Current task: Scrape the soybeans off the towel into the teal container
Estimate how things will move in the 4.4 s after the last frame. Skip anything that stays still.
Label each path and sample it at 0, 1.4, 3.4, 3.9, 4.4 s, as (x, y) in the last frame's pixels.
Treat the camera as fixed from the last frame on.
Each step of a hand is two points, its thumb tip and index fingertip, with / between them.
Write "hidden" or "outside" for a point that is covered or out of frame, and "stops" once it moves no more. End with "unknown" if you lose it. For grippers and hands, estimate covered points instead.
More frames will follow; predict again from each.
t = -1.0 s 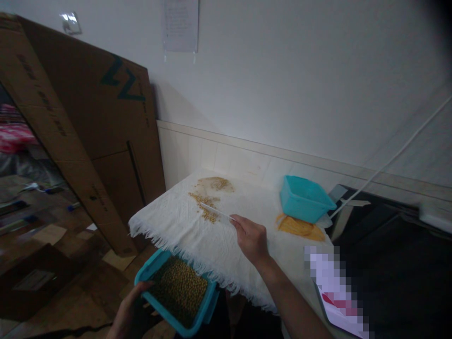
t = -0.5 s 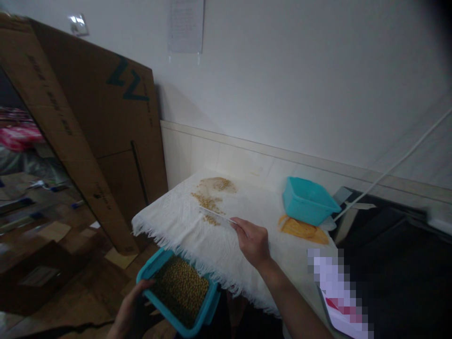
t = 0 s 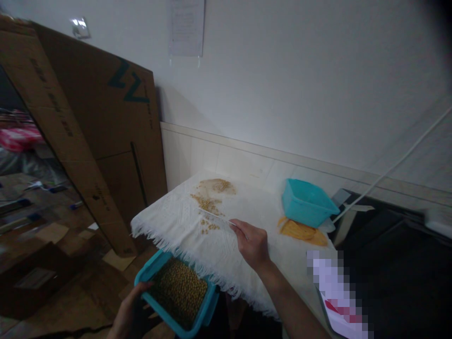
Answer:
white slotted plastic scraper: (215, 220) (245, 234) (239, 228) (229, 224) (233, 222)
left hand: (154, 280)/(152, 285) (154, 279)/(153, 284) (152, 273)/(154, 281) stops
right hand: (234, 225)/(225, 223) (257, 223)/(259, 220) (249, 220)/(251, 214) (239, 214)/(242, 210) (242, 211)/(243, 207)

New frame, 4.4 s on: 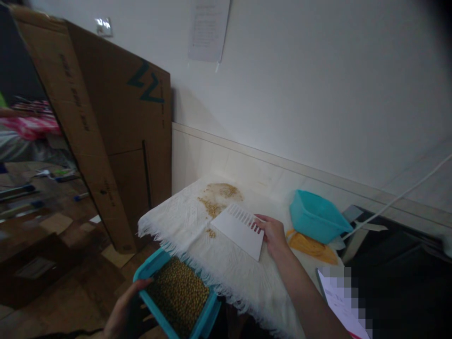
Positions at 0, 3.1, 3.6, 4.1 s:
white slotted plastic scraper: (240, 229) (222, 221) (221, 226) (222, 232)
loose soybeans: (212, 218) (216, 227) (214, 232) (212, 239)
right hand: (250, 219)/(251, 215) (239, 224)/(232, 224) (238, 229)/(231, 228) (241, 235)/(234, 234)

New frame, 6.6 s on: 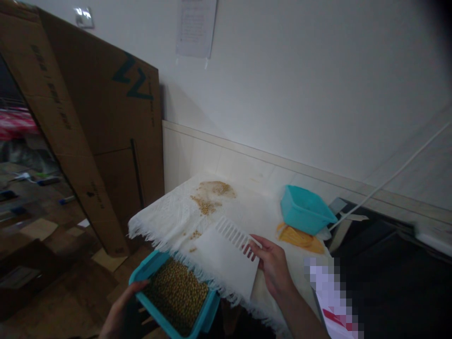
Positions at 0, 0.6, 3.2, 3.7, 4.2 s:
teal container filled with soybeans: (174, 294) (173, 293) hidden (169, 290) (167, 288)
white slotted plastic scraper: (229, 255) (226, 248) (207, 211) (200, 202) (193, 194)
loose soybeans: (196, 239) (195, 242) (198, 216) (197, 220) (197, 220)
right hand: (246, 240)/(246, 236) (240, 235)/(240, 232) (224, 218)/(215, 216) (212, 207)/(205, 203) (205, 198)/(199, 196)

